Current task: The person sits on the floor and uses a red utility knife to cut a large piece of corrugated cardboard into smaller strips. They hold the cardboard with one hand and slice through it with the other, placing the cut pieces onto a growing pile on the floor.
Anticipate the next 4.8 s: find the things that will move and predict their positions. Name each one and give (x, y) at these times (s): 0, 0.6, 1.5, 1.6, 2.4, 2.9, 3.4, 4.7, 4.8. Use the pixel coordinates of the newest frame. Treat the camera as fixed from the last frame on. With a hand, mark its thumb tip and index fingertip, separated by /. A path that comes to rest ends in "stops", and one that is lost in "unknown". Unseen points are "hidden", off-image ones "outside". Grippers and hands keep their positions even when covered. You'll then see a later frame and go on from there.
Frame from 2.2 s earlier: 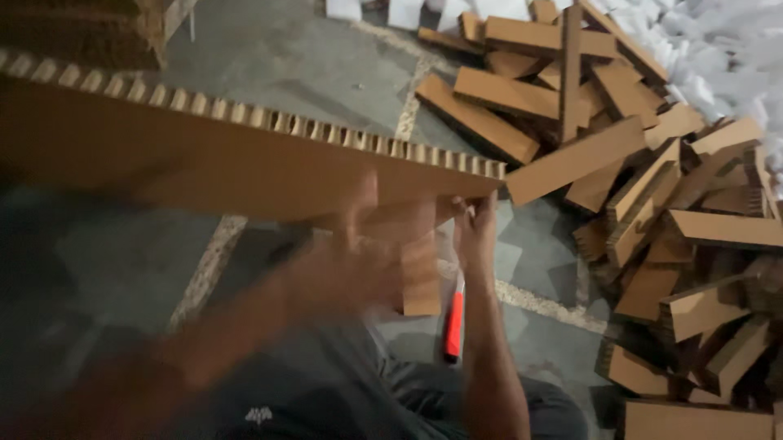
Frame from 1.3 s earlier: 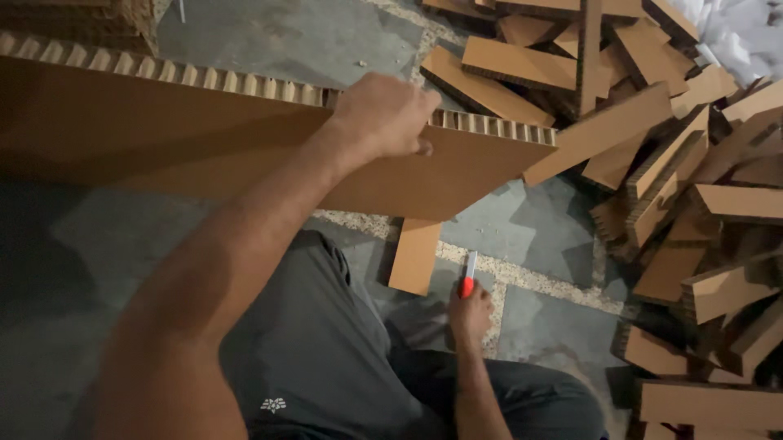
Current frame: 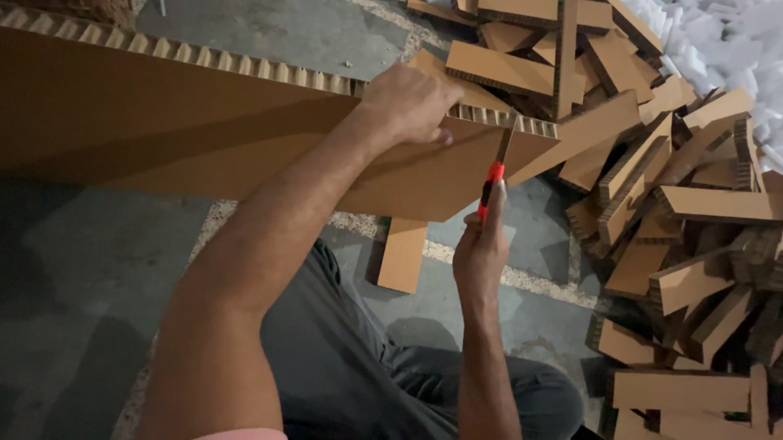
large honeycomb cardboard sheet: (263, 128) (264, 133) (231, 127) (232, 125) (249, 125) (233, 130) (252, 130) (278, 134) (277, 135)
red utility knife: (493, 183) (488, 160) (518, 251) (518, 253) (440, 257) (539, 201) (455, 251) (493, 174) (492, 172)
brown cardboard strip: (577, 134) (577, 134) (577, 134) (577, 134) (577, 134) (605, 118) (651, 139) stops
brown cardboard strip: hidden hidden (569, 53) (572, 14) stops
left hand: (446, 149)/(437, 102) (447, 144)/(442, 106) (451, 142)/(442, 104) (452, 144)/(441, 105) (446, 142)/(437, 106) (445, 140)/(432, 105) (438, 143)/(438, 89) (457, 148)/(449, 111) (456, 147)/(450, 111)
right hand: (480, 220)/(505, 181) (480, 199)/(509, 157) (503, 253)/(529, 239) (503, 263)/(536, 245) (433, 280)/(444, 251) (528, 209)/(536, 200) (446, 269)/(444, 268) (477, 218)/(504, 180) (479, 217)/(504, 178)

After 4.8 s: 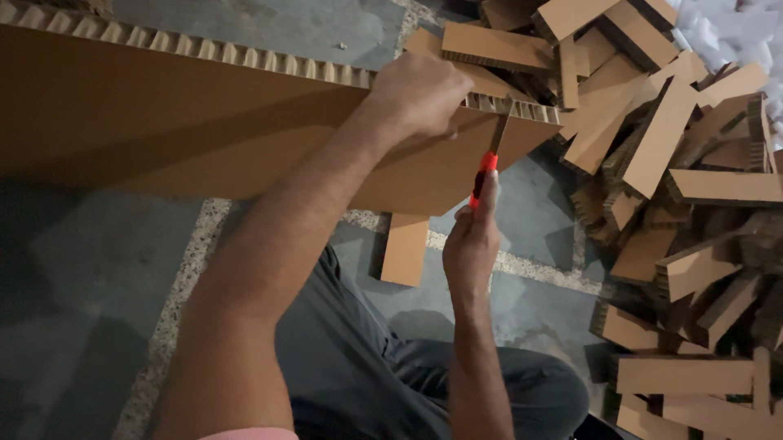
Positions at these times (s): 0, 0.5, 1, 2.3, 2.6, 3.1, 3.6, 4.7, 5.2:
large honeycomb cardboard sheet: (263, 128) (257, 128) (249, 127) (236, 134) (220, 123) (242, 135) (252, 142) (250, 133) (245, 130)
red utility knife: (487, 171) (488, 167) (487, 165) (411, 240) (429, 237) (463, 267) (475, 255) (487, 163) (424, 226)
brown cardboard strip: hidden hidden hidden (484, 161) (489, 140) (604, 46) stops
left hand: (450, 141)/(443, 103) (450, 140)/(440, 102) (450, 138)/(436, 101) (453, 126)/(439, 95) (448, 132)/(431, 97) (440, 143)/(433, 84) (439, 143)/(429, 113) (442, 142)/(440, 110) (447, 138)/(436, 108)
right hand: (473, 212)/(499, 173) (473, 207)/(499, 166) (469, 201)/(499, 162) (408, 270)/(414, 232) (436, 249)/(438, 239) (450, 279)/(472, 256) (459, 271)/(487, 247) (468, 204)/(501, 161) (418, 250)/(434, 213)

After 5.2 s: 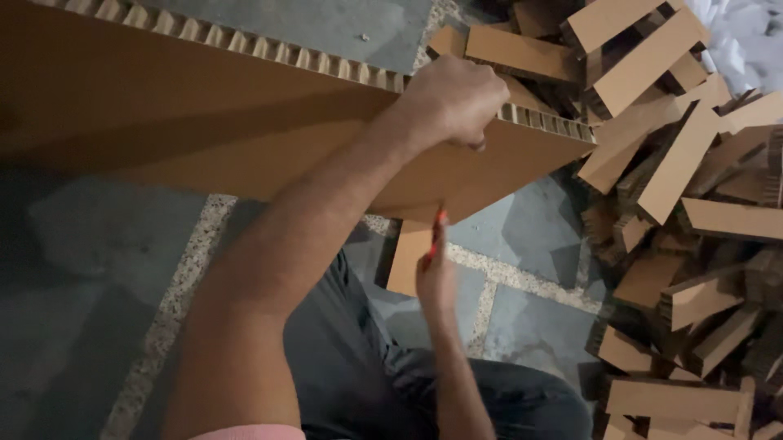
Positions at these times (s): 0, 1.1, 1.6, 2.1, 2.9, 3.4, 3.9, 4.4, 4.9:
large honeycomb cardboard sheet: (275, 122) (276, 121) (275, 125) (274, 125) (254, 118) (244, 123) (276, 133) (285, 133) (288, 131)
red utility knife: (438, 232) (522, 278) (510, 189) (506, 172) (413, 249) (470, 259) (467, 271) (512, 238) (512, 189)
brown cardboard strip: (520, 174) (551, 69) stops
brown cardboard strip: hidden hidden hidden hidden (497, 172) (621, 73) (594, 79) stops
left hand: (475, 147)/(467, 116) (432, 143)/(419, 112) (460, 148)/(456, 113) (464, 144)/(461, 109) (468, 145)/(460, 112) (421, 141)/(414, 108) (463, 151)/(459, 123) (466, 151)/(461, 117) (467, 150)/(470, 115)
right hand: (429, 255)/(449, 220) (500, 290)/(540, 267) (485, 225)/(522, 191) (483, 213)/(524, 170) (408, 274)/(414, 242) (453, 269)/(470, 257) (449, 276)/(472, 263) (487, 258)/(527, 236) (489, 224)/(526, 187)

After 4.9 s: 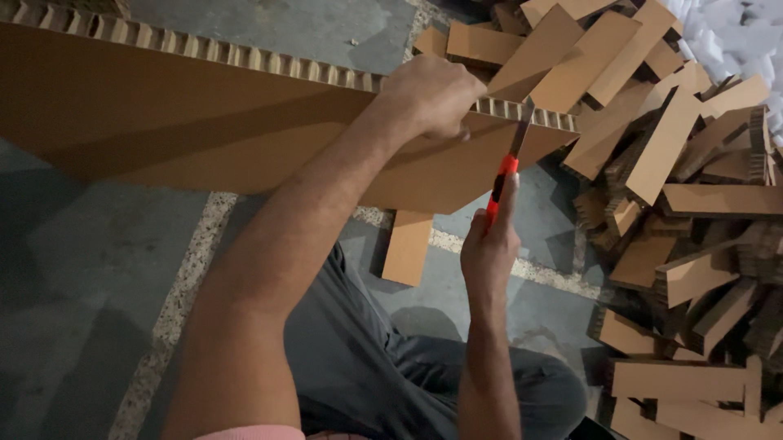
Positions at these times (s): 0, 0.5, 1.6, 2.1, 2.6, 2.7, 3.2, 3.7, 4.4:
large honeycomb cardboard sheet: (281, 128) (281, 126) (287, 129) (284, 128) (276, 130) (255, 125) (257, 132) (289, 133) (295, 129)
red utility knife: (505, 177) (503, 158) (497, 161) (490, 152) (414, 243) (410, 240) (553, 274) (530, 230) (499, 164)
brown cardboard strip: hidden hidden hidden hidden (513, 169) (512, 164) (685, 114) (621, 122) (621, 122)
left hand: (460, 140)/(461, 105) (462, 137)/(460, 103) (490, 121)/(479, 99) (493, 120)/(480, 93) (493, 123)/(474, 106) (492, 118)/(472, 104) (421, 139)/(407, 103) (462, 149)/(454, 113) (455, 134)/(455, 104)
right hand: (484, 214)/(518, 174) (495, 202)/(529, 157) (497, 207)/(528, 165) (493, 198)/(525, 157) (417, 267)/(424, 236) (413, 275)/(419, 241) (531, 278)/(568, 261) (497, 250)/(541, 227) (485, 206)/(519, 165)

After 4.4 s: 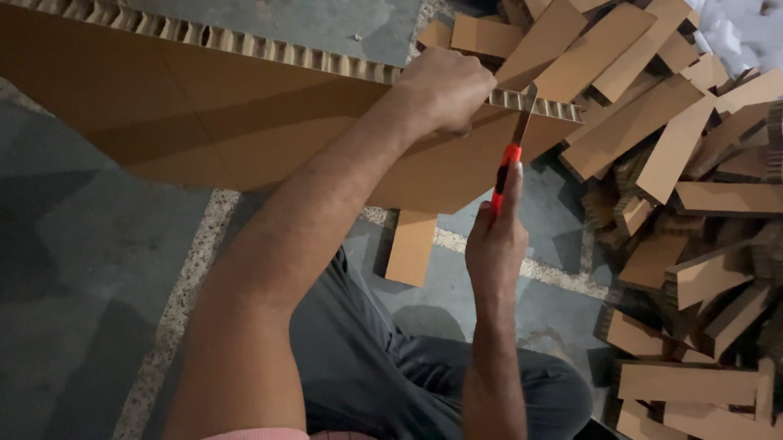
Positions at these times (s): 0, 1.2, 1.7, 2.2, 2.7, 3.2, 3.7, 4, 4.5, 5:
large honeycomb cardboard sheet: (300, 128) (295, 126) (265, 128) (261, 125) (256, 127) (269, 129) (270, 125) (271, 127) (310, 132) (305, 126)
red utility knife: (509, 165) (429, 218) (438, 238) (419, 275) (427, 282) (427, 282) (427, 282) (426, 266) (476, 274) (511, 228)
brown cardboard strip: hidden (506, 156) (477, 50) (477, 50) (473, 53) (516, 185) (655, 120) (648, 121) stops
left hand: (460, 134)/(460, 103) (463, 127)/(470, 102) (460, 133)/(454, 105) (458, 127)/(452, 93) (462, 127)/(464, 101) (459, 136)/(468, 102) (455, 139)/(456, 98) (457, 137)/(468, 64) (429, 139)/(433, 103) (438, 128)/(448, 99)
right hand: (490, 206)/(525, 165) (430, 246)/(447, 212) (448, 251)/(457, 225) (434, 293)/(439, 279) (452, 169)/(463, 150) (495, 238)/(498, 228) (515, 229)/(536, 217) (425, 284)/(429, 270) (457, 286)/(463, 271) (482, 241)/(509, 217)

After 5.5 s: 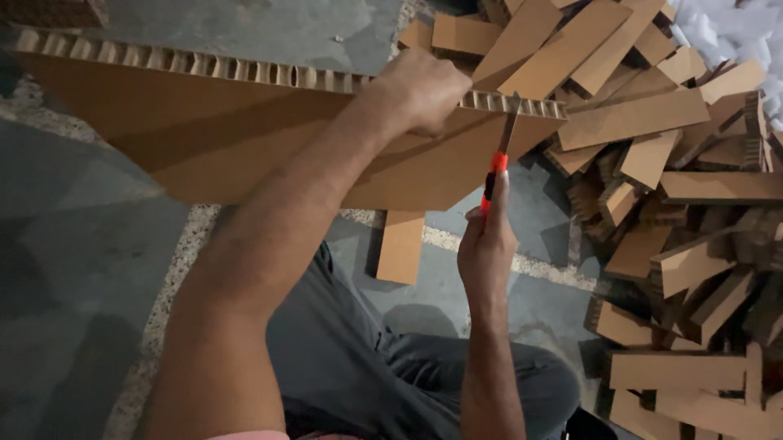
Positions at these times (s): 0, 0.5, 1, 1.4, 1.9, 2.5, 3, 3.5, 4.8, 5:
large honeycomb cardboard sheet: (306, 141) (298, 137) (297, 140) (295, 140) (303, 140) (286, 143) (284, 140) (349, 140) stops
red utility knife: (497, 174) (482, 167) (477, 169) (470, 160) (453, 178) (402, 244) (550, 256) (493, 264) (496, 171) (492, 155)
brown cardboard strip: hidden hidden hidden hidden hidden (485, 157) (515, 54) (397, 31) stops
left hand: (431, 119)/(436, 105) (428, 119)/(434, 107) (428, 116)/(432, 106) (425, 117)/(432, 104) (434, 127)/(439, 110) (422, 124)/(425, 106) (427, 129)/(431, 106) (473, 143)/(475, 94) (429, 122)/(445, 89) (428, 120)/(449, 88)
right hand: (482, 214)/(509, 174) (486, 209)/(513, 168) (483, 213)/(508, 171) (486, 203)/(512, 158) (459, 216)/(490, 178) (407, 275)/(412, 237) (531, 249)/(569, 252) (474, 270)/(503, 250) (479, 207)/(513, 169) (486, 198)/(517, 154)

